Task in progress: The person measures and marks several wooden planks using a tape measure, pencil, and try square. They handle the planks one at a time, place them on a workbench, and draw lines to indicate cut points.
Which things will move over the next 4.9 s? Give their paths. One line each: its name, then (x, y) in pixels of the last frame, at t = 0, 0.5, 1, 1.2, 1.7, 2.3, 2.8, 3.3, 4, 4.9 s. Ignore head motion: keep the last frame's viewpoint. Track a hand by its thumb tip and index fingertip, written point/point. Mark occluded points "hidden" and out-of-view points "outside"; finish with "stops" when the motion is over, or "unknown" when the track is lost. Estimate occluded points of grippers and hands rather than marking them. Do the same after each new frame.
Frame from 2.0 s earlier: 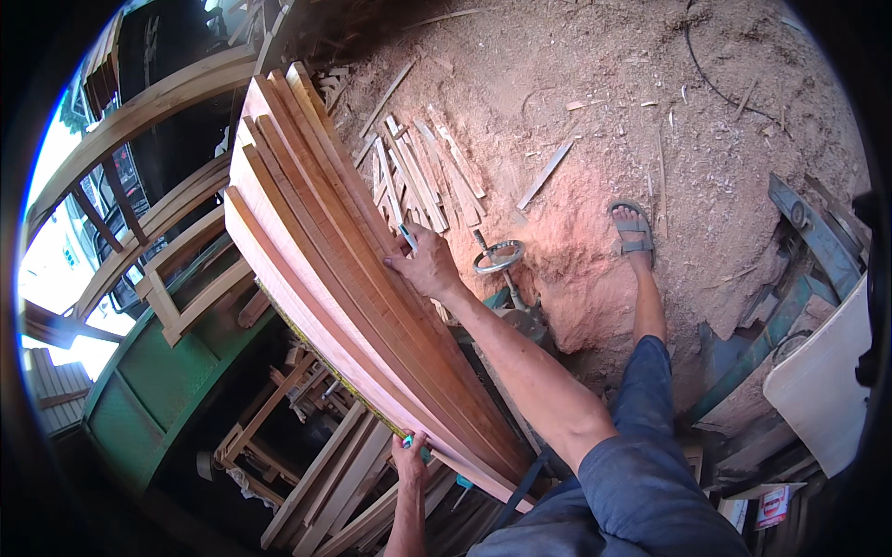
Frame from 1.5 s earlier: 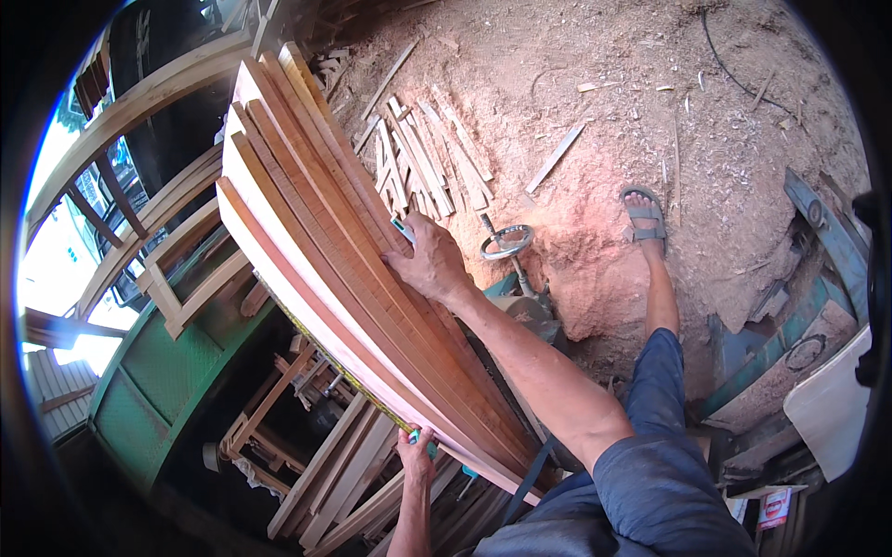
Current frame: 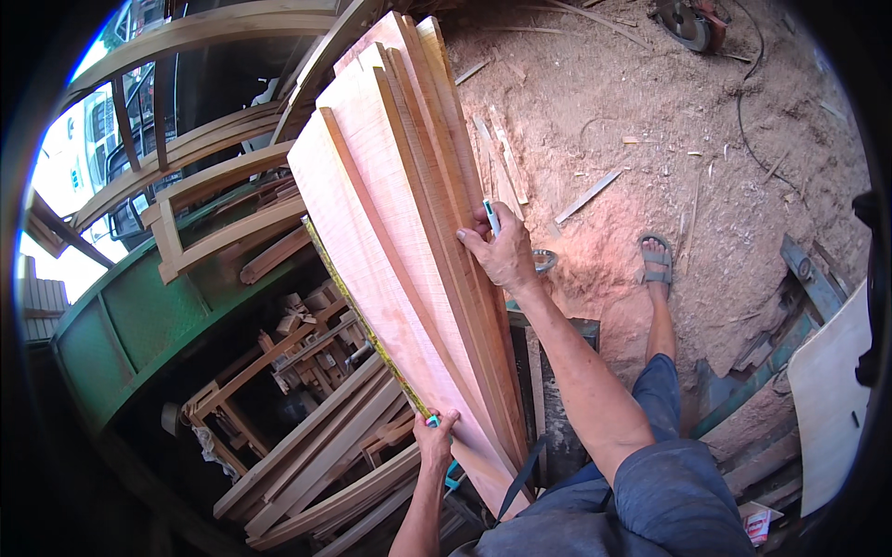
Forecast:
pink tape measure with yellow blade: (433, 421) (436, 417) (445, 409) (445, 407) (445, 407) (443, 408) (445, 406) (447, 400) (492, 425) (528, 481)
green and white pen: (492, 217) (491, 222) (491, 223) (489, 223) (488, 223) (488, 222) (489, 222) (496, 211) (494, 408) (518, 454)
left hand: (456, 412)/(437, 413) (461, 409)/(440, 411) (470, 399)/(446, 404) (471, 397)/(448, 402) (471, 398)/(448, 403) (471, 399)/(448, 404) (471, 397)/(449, 403) (474, 390)/(451, 397) (502, 421)/(494, 414) (517, 496)/(511, 472)
right hand: (459, 232)/(480, 219) (456, 241)/(479, 221) (449, 249)/(484, 223) (450, 248)/(485, 223) (450, 250)/(485, 224) (450, 250)/(485, 225) (451, 247)/(487, 227) (460, 236)/(496, 221) (479, 427)/(491, 409) (510, 458)/(521, 454)

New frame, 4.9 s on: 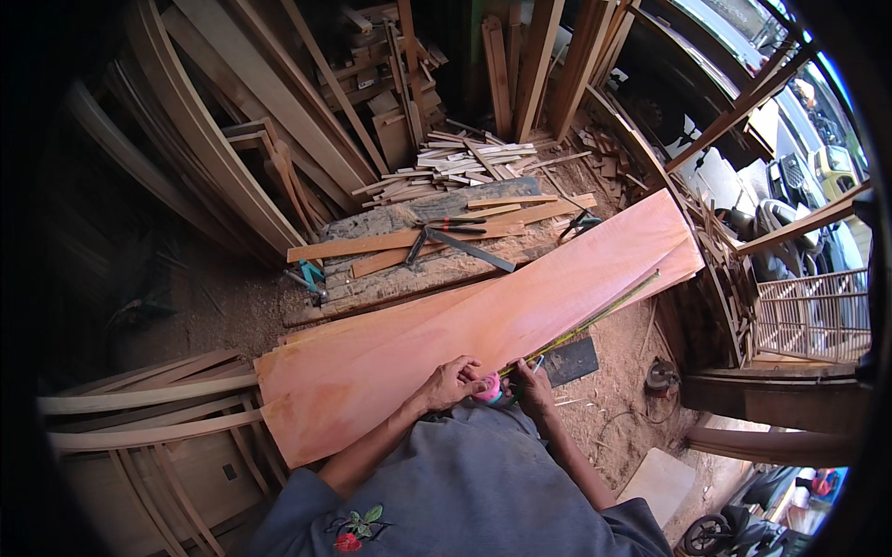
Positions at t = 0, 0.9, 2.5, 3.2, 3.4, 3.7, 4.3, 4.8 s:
pink tape measure with yellow blade: (488, 386) (524, 367) (505, 392) (530, 446) (526, 452) (527, 448) (529, 440) (525, 440)
green and white pen: (537, 363) hidden (539, 365) (575, 420) (573, 433) (572, 428) (578, 422) (573, 420)
wide pinkish wooden plank: (474, 327) (438, 338) (478, 318) (481, 241) (488, 238) (483, 250) (476, 333) (484, 329)
left hand: (482, 387)/(472, 365) (332, 427)/(320, 432) (443, 394)/(467, 367) (390, 274)/(399, 249) (389, 267)/(401, 244) (391, 270)/(399, 246) (416, 381)/(442, 353) (436, 380)/(453, 361)
right hand: (522, 359)/(510, 364) (548, 334)/(537, 332) (527, 356)/(517, 367) (566, 411)/(553, 416) (566, 424)/(553, 426) (563, 418)/(551, 422) (569, 416)/(556, 421) (564, 411)/(551, 415)

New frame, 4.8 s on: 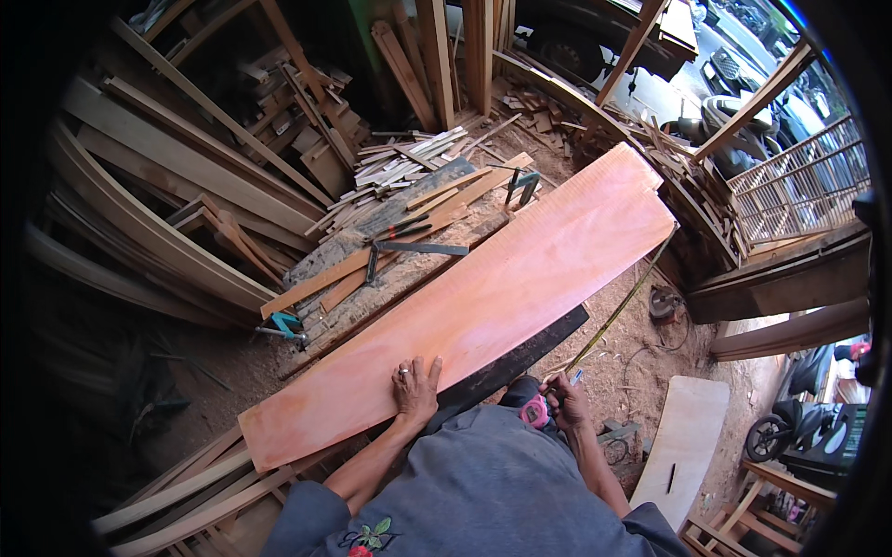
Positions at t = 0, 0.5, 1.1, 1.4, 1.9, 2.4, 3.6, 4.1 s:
pink tape measure with yellow blade: (535, 412) (525, 338) (499, 338) (494, 338) (507, 335) (465, 362) (267, 448) (276, 446)
green and white pen: (576, 377) (558, 347) (537, 311) (582, 290) (600, 284) hidden hidden hidden
left hand: (429, 382)/(439, 359) (537, 350)/(520, 318) (506, 333)/(496, 335) (499, 336)/(487, 337) (517, 334)/(501, 336) (474, 357)/(460, 361) (273, 448)/(268, 447) (279, 445)/(278, 445)
right hand: (564, 372)/(552, 380) (546, 304)/(535, 313) (517, 309)/(512, 319) (563, 283)/(563, 294) (585, 275)/(587, 285) (605, 287)/(597, 298) (539, 359)/(541, 371) (535, 367)/(538, 378)

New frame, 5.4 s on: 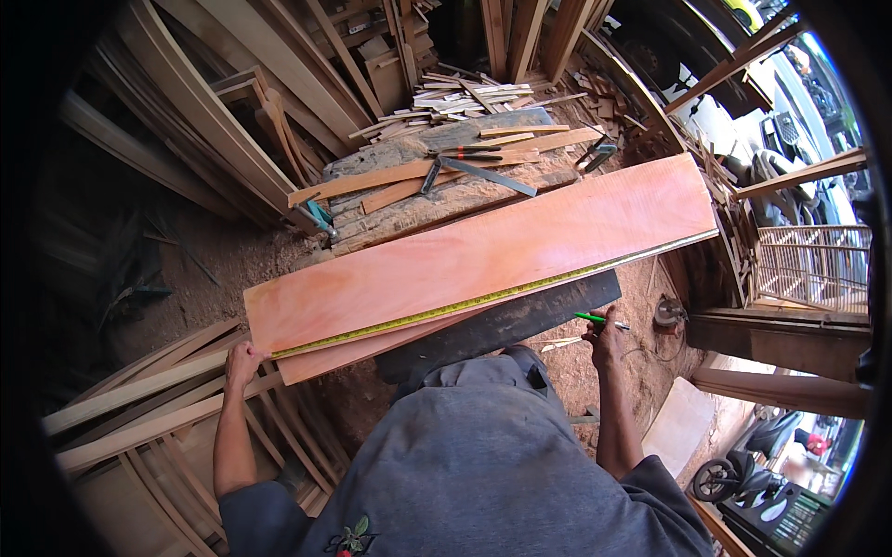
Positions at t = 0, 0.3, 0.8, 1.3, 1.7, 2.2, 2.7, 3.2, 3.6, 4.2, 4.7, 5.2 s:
pink tape measure with yellow blade: (259, 356) (261, 359) (262, 362) (255, 359) (258, 357) (259, 357) (259, 358) (257, 357) (265, 356) (287, 378) (391, 336) (440, 258)
green and white pen: (599, 320) (598, 317) (601, 306) (584, 265) (571, 265) (568, 265) (569, 263) (609, 291) (604, 280) (636, 301) (569, 290) (557, 284)
left hand: (267, 356)/(251, 358) (268, 361)/(253, 362) (266, 363)/(255, 364) (259, 358)/(250, 361) (263, 358)/(252, 360) (264, 358)/(254, 361) (265, 358)/(254, 360) (266, 357)/(254, 359) (266, 356)/(255, 358) (290, 370)/(282, 371) (399, 343)/(391, 342) (450, 241)/(444, 250)
right hand: (614, 306)/(591, 314) (588, 312)/(588, 310) (591, 300)/(588, 303) (563, 268)/(563, 269) (552, 276)/(552, 274) (550, 278)/(550, 276) (549, 273)/(549, 272) (600, 268)/(599, 278) (586, 263)/(593, 274) (622, 276)/(622, 285) (547, 281)/(543, 283) (532, 272)/(528, 269)

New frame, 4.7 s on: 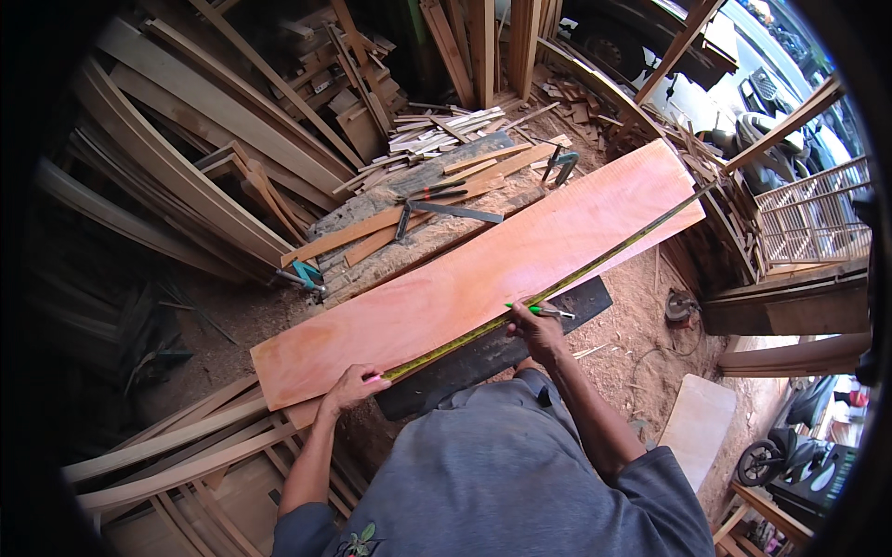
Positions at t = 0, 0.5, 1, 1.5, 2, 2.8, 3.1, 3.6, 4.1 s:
pink tape measure with yellow blade: (372, 377) (409, 297) (358, 261) (369, 269) stops
green and white pen: (541, 311) (528, 306) (605, 318) (618, 328) (621, 338) (614, 346) (602, 326) (513, 249) (529, 297)
metal try square with black handle: (445, 210) (445, 210) (445, 210) (445, 210) (426, 207) (497, 275) stops
left hand: (388, 383)/(383, 382) (419, 283)/(417, 292) (374, 255)/(360, 265) (409, 237)/(394, 229) (382, 229)/(371, 226) (454, 258)/(453, 245) stops
right hand: (515, 305)/(514, 308) (500, 300)/(498, 296) (586, 300)/(583, 301) (603, 313)/(600, 314) (606, 321)/(604, 322) (600, 327)/(596, 327) (596, 309)/(587, 310) (498, 245)/(497, 243) (514, 290)/(514, 289)

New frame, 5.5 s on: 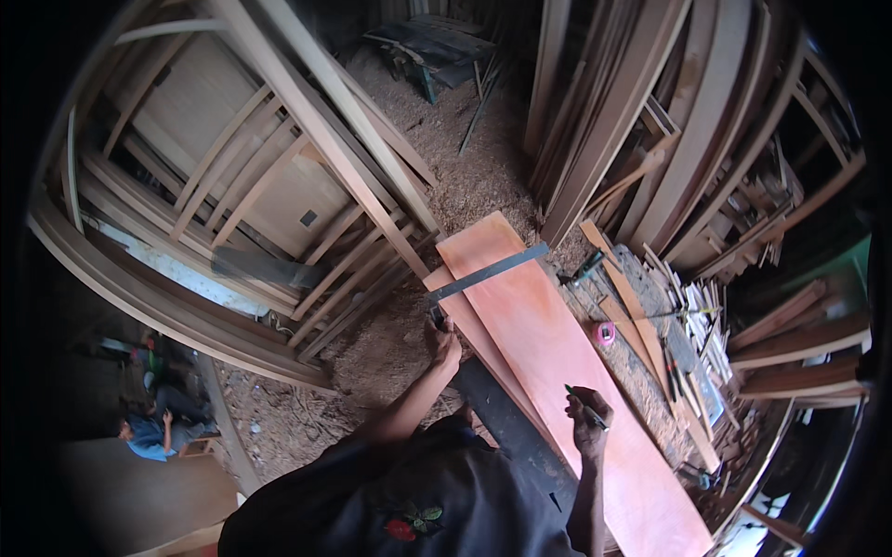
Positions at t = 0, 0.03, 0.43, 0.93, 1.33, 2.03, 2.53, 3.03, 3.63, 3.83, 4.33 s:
green and white pen: (587, 408) (581, 400) (568, 319) (565, 322) (565, 320) (493, 234) (466, 229) (474, 226) (509, 203) (481, 222) (485, 290)
metal try square with black handle: (478, 276) (477, 272) (485, 249) (481, 240) (481, 241) (480, 244) (467, 256) (470, 256) (477, 248) (477, 249) (494, 269)
left hand: (447, 318)/(436, 321) (448, 311)/(434, 314) (465, 286)/(449, 279) (461, 279)/(447, 277) (461, 279)/(448, 279) (463, 279)/(447, 278) (464, 279)/(449, 280) (465, 280)/(451, 281) (465, 279)/(452, 280) (464, 278)/(450, 281) (462, 297)/(455, 295)
right hand: (577, 399)/(576, 393) (567, 389)/(567, 383) (550, 307)/(564, 291) (546, 312)/(561, 293) (545, 312)/(560, 293) (481, 235)/(483, 238) (451, 233)/(455, 236) (462, 232)/(465, 234) (501, 205)/(506, 204) (475, 225)/(483, 227) (470, 277)/(468, 261)

